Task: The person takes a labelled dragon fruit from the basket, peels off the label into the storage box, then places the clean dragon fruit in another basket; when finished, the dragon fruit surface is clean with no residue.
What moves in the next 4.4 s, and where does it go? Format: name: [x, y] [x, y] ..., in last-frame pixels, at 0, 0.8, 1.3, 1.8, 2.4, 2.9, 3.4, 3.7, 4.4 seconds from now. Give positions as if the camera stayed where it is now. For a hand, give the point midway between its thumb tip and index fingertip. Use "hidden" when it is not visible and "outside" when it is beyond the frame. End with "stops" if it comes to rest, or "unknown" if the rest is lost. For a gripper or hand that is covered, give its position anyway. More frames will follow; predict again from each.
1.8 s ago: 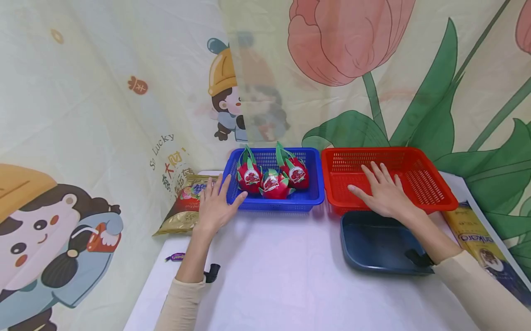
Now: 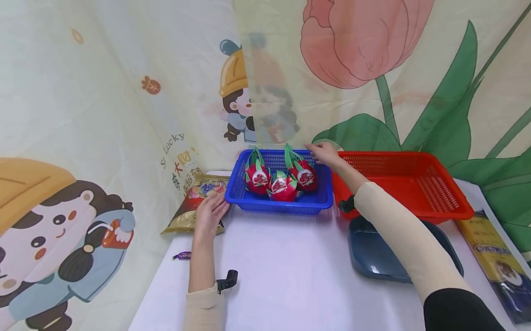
dragon fruit with a long green tip: [305, 176] [305, 177] [306, 177] [307, 173] [309, 165] [311, 164] [321, 185] [325, 197] [327, 222]
red and white fruit label: [307, 177] [305, 178] [306, 178] [307, 174] [312, 167] [315, 167] [327, 189] [332, 200] [335, 226]
right hand: [308, 146] [298, 159] [301, 157] [305, 151] [314, 141] [318, 141] [332, 161] [337, 173] [341, 197]

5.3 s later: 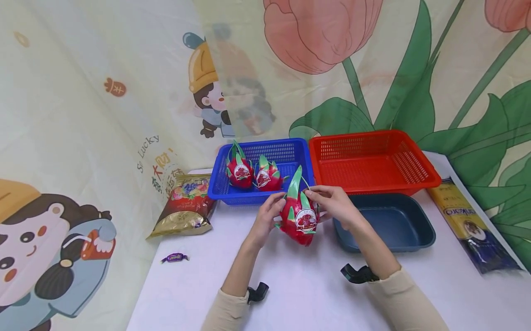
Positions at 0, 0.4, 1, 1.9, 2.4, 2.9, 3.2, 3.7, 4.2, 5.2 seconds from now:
dragon fruit with a long green tip: [299, 219] [300, 229] [300, 236] stops
red and white fruit label: [306, 222] [306, 232] [305, 240] [305, 241] [304, 241] [304, 243] [318, 237] [351, 212] [350, 208] [348, 224]
left hand: [284, 197] [293, 209] [295, 216] stops
right hand: [306, 192] [304, 204] [315, 212] [310, 234] [310, 233] [309, 238] [324, 227] [354, 200] [352, 198] [354, 212]

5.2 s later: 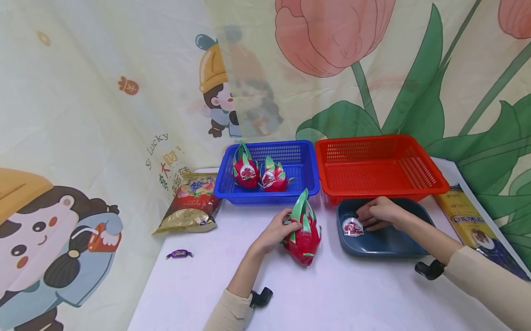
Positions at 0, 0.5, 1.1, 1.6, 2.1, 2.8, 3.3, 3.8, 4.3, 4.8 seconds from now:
dragon fruit with a long green tip: [304, 238] [304, 239] [304, 238] [302, 239] [302, 239] [317, 227] [333, 198] [340, 178] [343, 167] [346, 164]
left hand: [300, 218] [302, 221] [299, 219] [299, 219] [300, 219] [297, 209] [309, 204] [323, 197] [327, 192] [327, 190]
right hand: [360, 215] [360, 211] [322, 203] [305, 211] [306, 212] [322, 199] [341, 170] [348, 151] [350, 144] [354, 143]

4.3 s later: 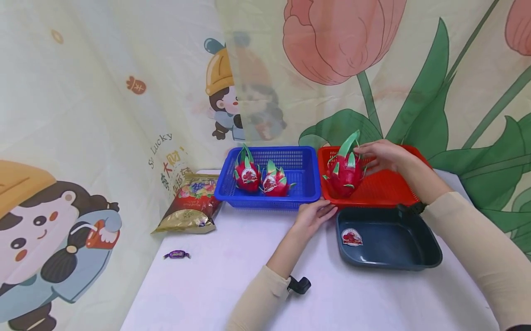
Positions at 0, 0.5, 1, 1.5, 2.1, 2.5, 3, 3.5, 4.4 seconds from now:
left hand: [328, 198] [328, 197] [328, 197] [328, 198] [328, 200] [320, 205] [280, 200] [237, 199] [222, 200]
right hand: [353, 151] [357, 151] [350, 160] [346, 161] [344, 161] [351, 155] [331, 136] [294, 141] [282, 161]

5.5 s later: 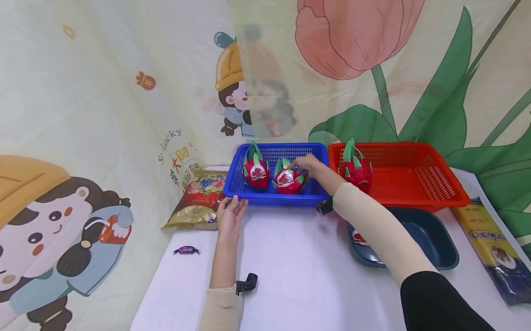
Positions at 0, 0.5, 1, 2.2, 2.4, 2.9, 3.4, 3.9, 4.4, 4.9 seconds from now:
dragon fruit with short green leaves: [288, 179] [290, 177] [292, 172] [306, 207] [307, 215] [308, 233] [308, 242] [310, 245] [311, 246] [316, 245]
red and white fruit label: [285, 178] [289, 175] [293, 168] [309, 207] [311, 215] [310, 235] [312, 246] [312, 250] [315, 249] [324, 248]
left hand: [232, 197] [233, 197] [233, 197] [233, 196] [233, 196] [233, 197] [232, 197] [237, 197] [286, 212] [295, 215]
right hand: [295, 164] [295, 164] [299, 154] [316, 185] [316, 191] [317, 209] [318, 217] [319, 221] [319, 223] [329, 220]

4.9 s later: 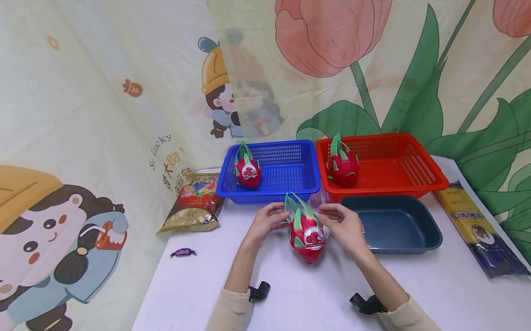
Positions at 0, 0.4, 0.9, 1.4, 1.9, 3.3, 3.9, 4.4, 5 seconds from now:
red and white fruit label: [314, 238] [314, 238] [315, 239] [315, 240] [312, 242] [313, 241] [313, 240] [314, 239] [331, 227]
left hand: [286, 210] [284, 209] [294, 212] [298, 216] [297, 217] stops
right hand: [318, 212] [323, 221] [322, 225] [320, 227] [319, 228] [317, 230] [316, 229] [317, 228] [334, 216]

